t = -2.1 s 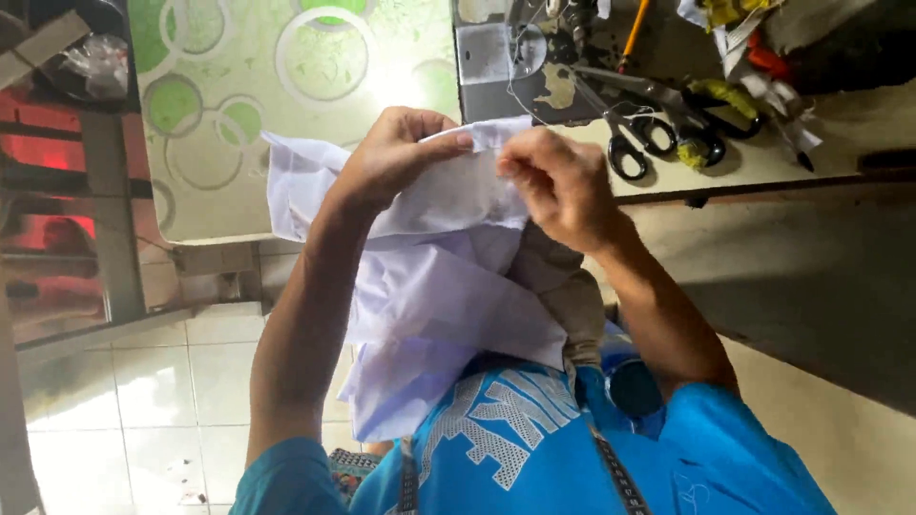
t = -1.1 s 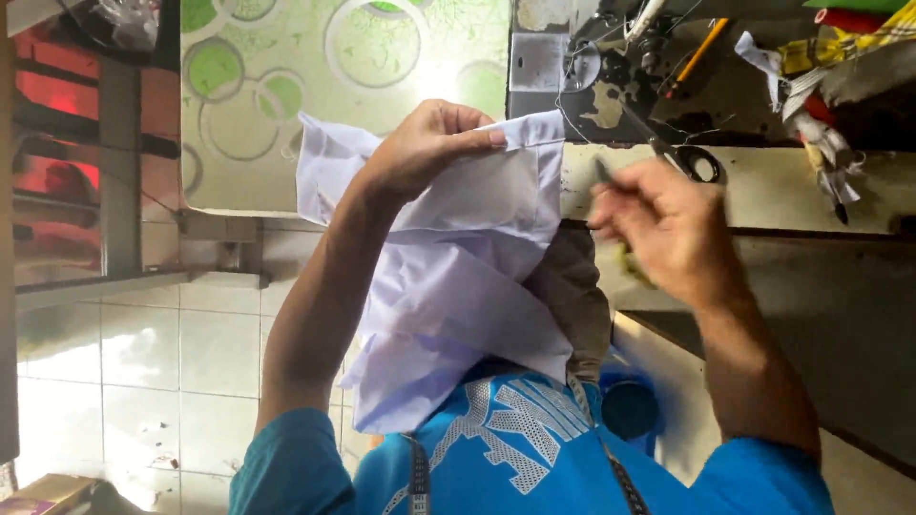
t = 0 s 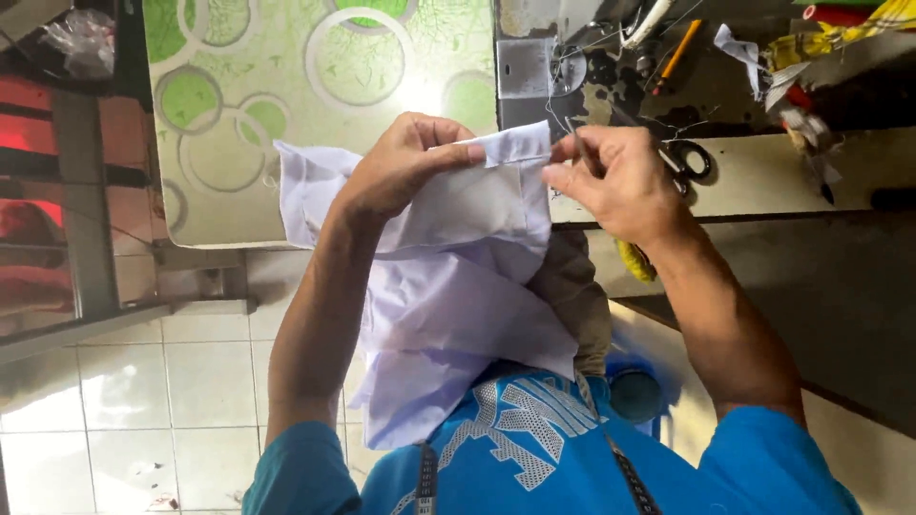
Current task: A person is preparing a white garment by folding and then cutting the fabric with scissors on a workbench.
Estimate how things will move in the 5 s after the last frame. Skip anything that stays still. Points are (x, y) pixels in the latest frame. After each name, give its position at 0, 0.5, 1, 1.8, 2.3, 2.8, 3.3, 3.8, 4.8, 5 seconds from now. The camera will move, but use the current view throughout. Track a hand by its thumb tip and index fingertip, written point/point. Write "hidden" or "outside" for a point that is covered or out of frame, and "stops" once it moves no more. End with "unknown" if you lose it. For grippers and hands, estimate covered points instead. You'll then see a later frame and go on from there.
white garment: (437, 265) (424, 272) (424, 273) (424, 253) (425, 232) (462, 231) (470, 224) (426, 226) (374, 207) (374, 210)
large scissors with yellow-wrapped handles: (615, 217) (700, 174) (734, 119) stops
left hand: (485, 156)/(479, 160) (459, 130)/(452, 159) (482, 159)/(476, 154) (328, 121)/(327, 140) (496, 187)/(508, 185) (533, 192)/(555, 159) (524, 202)/(546, 166) (372, 170)/(316, 117) (470, 160)/(424, 105) (468, 162)/(426, 111)
right hand: (549, 173)/(556, 165) (605, 148)/(638, 132) (503, 163)/(511, 115) (492, 126)/(492, 116) (574, 138)/(583, 126) (558, 131)/(564, 133) (581, 137)/(587, 128) (512, 140)/(528, 129) (484, 176)/(512, 165) (507, 157)/(524, 164)

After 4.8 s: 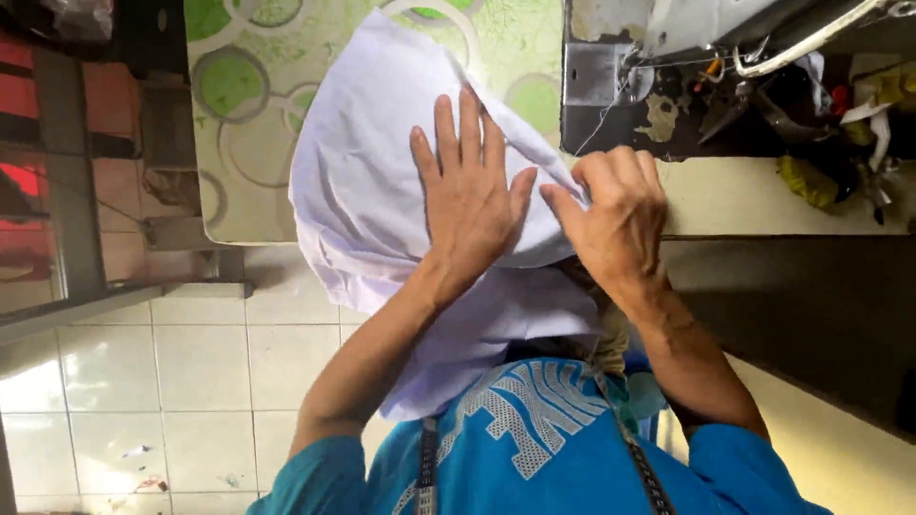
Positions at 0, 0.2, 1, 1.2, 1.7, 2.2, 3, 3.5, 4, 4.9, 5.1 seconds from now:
white garment: (429, 215) (427, 217) (418, 209) (415, 208) (435, 200) (446, 228) (405, 237) (414, 240) (402, 238) (387, 208) (381, 201)
large scissors with yellow-wrapped handles: (801, 143) (801, 143) (801, 143) (801, 143) (801, 143) (793, 166) (754, 176) (705, 166) (667, 203) (542, 265) (543, 259)
left hand: (531, 170)/(489, 112) (530, 173)/(490, 118) (556, 188)/(505, 121) (550, 187)/(501, 121) (577, 188)/(503, 114) (537, 205)/(479, 120) (512, 220)/(453, 132) (515, 221)/(457, 130) (501, 211)/(439, 122) (495, 221)/(435, 134) (492, 216)/(434, 131)
right hand: (545, 188)/(579, 180) (571, 169)/(588, 178) (566, 176)/(584, 193) (565, 180)/(582, 196) (577, 182)/(597, 198) (770, 171)/(775, 163) (749, 202)/(756, 218) (752, 182)/(711, 175) (677, 240)/(644, 218) (560, 315)/(547, 249) (564, 305)/(546, 243)

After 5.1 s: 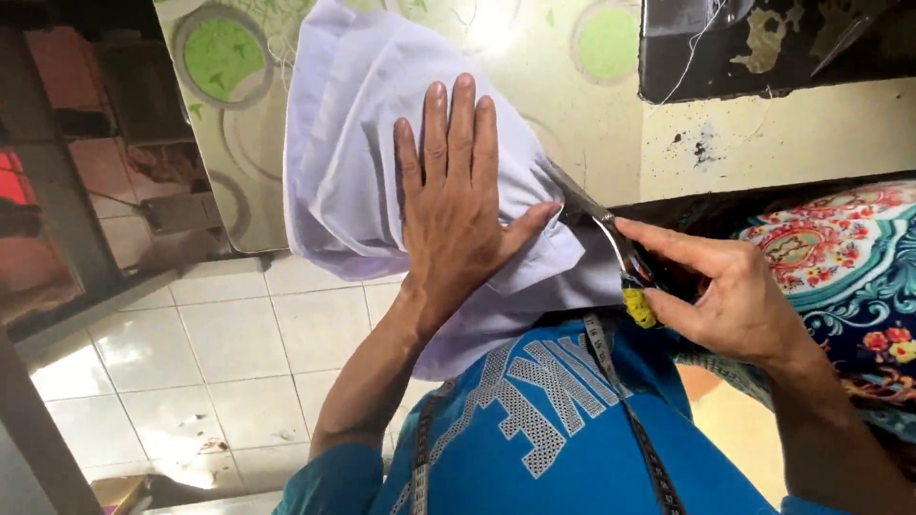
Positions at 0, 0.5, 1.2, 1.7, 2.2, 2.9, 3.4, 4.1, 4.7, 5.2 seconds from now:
white garment: (429, 193) (426, 188) (428, 184) (426, 197) (428, 198) (444, 206) (442, 215) (454, 209) (456, 209) (465, 222)
large scissors with yellow-wrapped handles: (608, 232) (618, 233) (605, 217) (605, 217) (594, 209) (597, 209) (590, 207) (581, 199) (579, 193) (574, 199)
left hand: (565, 200)/(486, 99) (566, 198)/(485, 97) (569, 199)/(495, 103) (552, 190)/(484, 103) (546, 187)/(460, 98) (556, 199)/(473, 112) (536, 192)/(476, 121) (502, 160)/(425, 69) (512, 170)/(449, 76) (521, 177)/(448, 85)
right hand: (649, 292)/(625, 223) (659, 294)/(631, 229) (654, 273)/(619, 211) (651, 266)/(615, 209) (640, 259)/(604, 203) (643, 259)/(606, 199) (637, 258)/(601, 197) (630, 250)/(591, 188) stops

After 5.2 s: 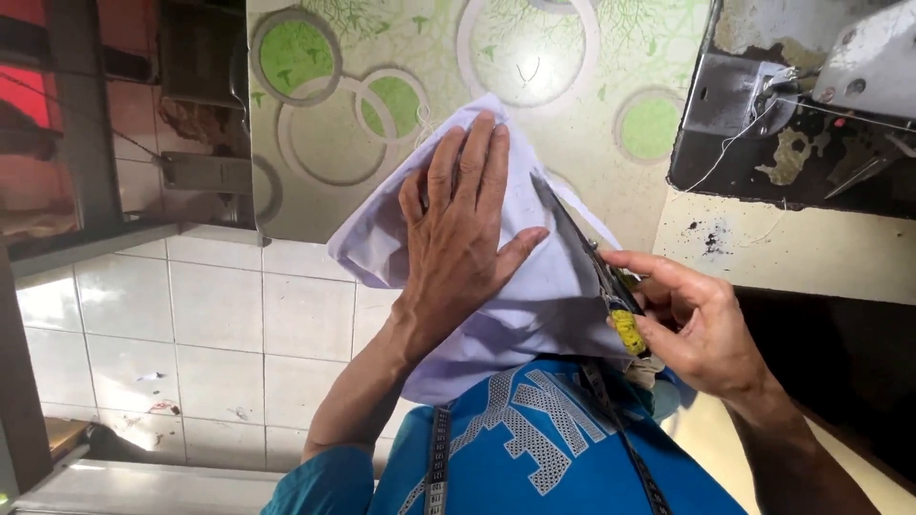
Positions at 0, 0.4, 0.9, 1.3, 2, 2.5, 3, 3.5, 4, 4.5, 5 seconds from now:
white garment: (487, 257) (488, 257) (484, 260) (485, 267) (482, 272) (477, 275) (476, 275) (478, 274) (492, 289) (485, 289) (491, 266)
large scissors with yellow-wrapped handles: (594, 262) (591, 258) (588, 263) (586, 263) (580, 261) (580, 257) (580, 256) (581, 256) (649, 259) (633, 301) (655, 315)
thin strip of white fabric: (584, 212) (584, 212) (584, 212) (584, 212) (584, 212) (584, 212) (584, 212) (584, 212) (651, 174) (650, 194) (650, 194)
left hand: (548, 227)/(502, 131) (555, 238)/(511, 147) (560, 247)/(518, 156) (561, 258)/(522, 165) (555, 269)/(529, 183) (553, 278)/(533, 194) (553, 281)/(533, 198) (552, 279)/(533, 200) (525, 262)/(516, 198) (531, 221)/(518, 183) (560, 223)/(492, 138)
right hand: (638, 316)/(607, 251) (623, 318)/(599, 252) (614, 322)/(596, 254) (609, 325)/(595, 259) (603, 321)/(589, 256) (602, 318)/(589, 252) (606, 317)/(588, 254) (610, 319)/(593, 253) (663, 319)/(657, 263) (651, 365)/(638, 299) (693, 373)/(656, 312)

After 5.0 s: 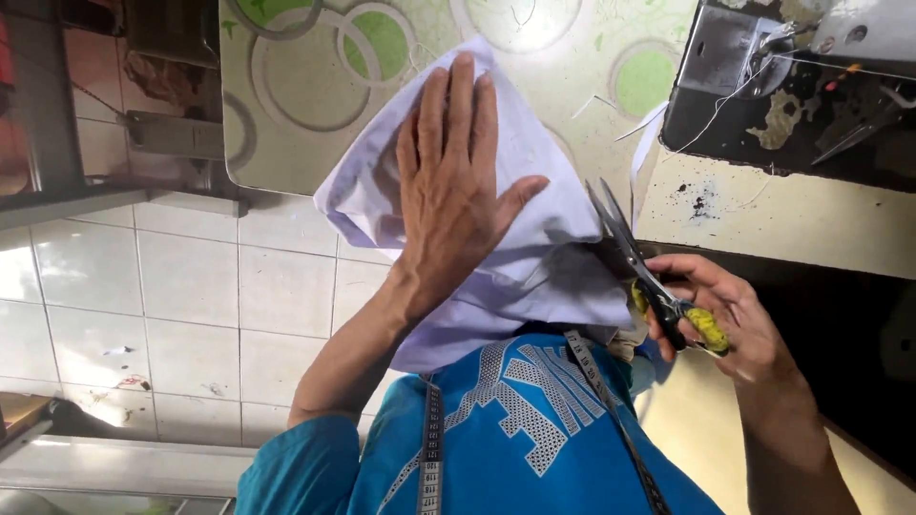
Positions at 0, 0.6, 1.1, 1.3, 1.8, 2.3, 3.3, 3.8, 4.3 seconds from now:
white garment: (479, 222) (469, 222) (468, 218) (469, 217) (465, 219) (464, 218) (461, 224) (462, 226) (463, 196)
large scissors with yellow-wrapped handles: (644, 275) (597, 244) (590, 236) (590, 235) (582, 223) (575, 219) (564, 215) (566, 215) (640, 229)
left hand: (552, 179)/(485, 82) (555, 209)/(503, 116) (556, 211)/(514, 120) (555, 210)/(514, 120) (555, 211)/(509, 121) (557, 214)/(513, 123) (554, 230)/(521, 152) (550, 237)/(523, 156) (511, 156)/(449, 58)
right hand: (679, 330)/(645, 273) (628, 300)/(612, 239) (621, 295)/(606, 235) (619, 293)/(605, 233) (609, 288)/(594, 224) (598, 286)/(588, 221) (579, 278)/(574, 213) (583, 275)/(573, 211) (655, 291)/(647, 235)

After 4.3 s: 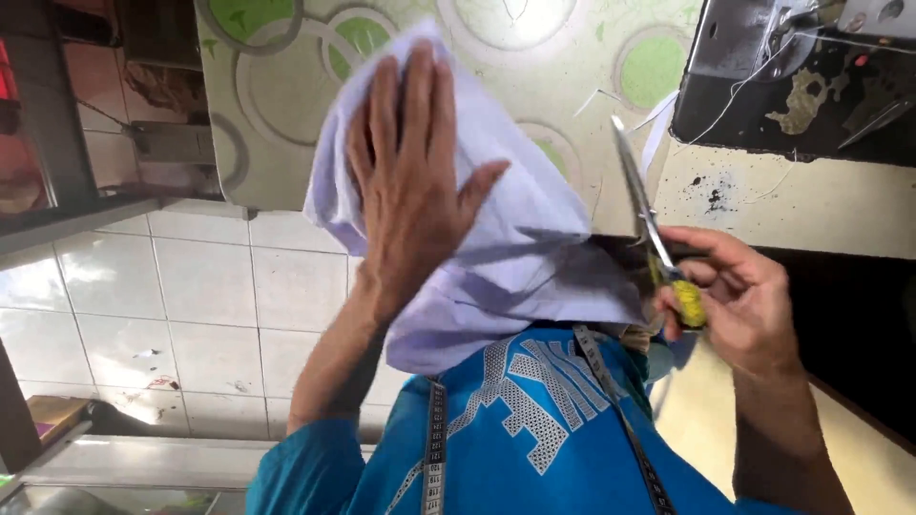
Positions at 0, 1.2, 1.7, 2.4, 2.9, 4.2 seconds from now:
white garment: (465, 207) (452, 198) (456, 192) (453, 189) stops
large scissors with yellow-wrapped handles: (653, 229) (664, 265) (648, 235) (635, 229) (627, 226) (613, 224)
left hand: (513, 162)/(442, 64) (596, 192)/(493, 88) (595, 197)/(524, 84) (595, 206)/(529, 93) (600, 215)/(533, 101) (596, 235)/(529, 120)
right hand: (671, 293)/(660, 235) (693, 331)/(676, 267) (685, 297)/(676, 231) (664, 292)/(652, 227) (660, 286)/(645, 224) (652, 284)/(632, 219)

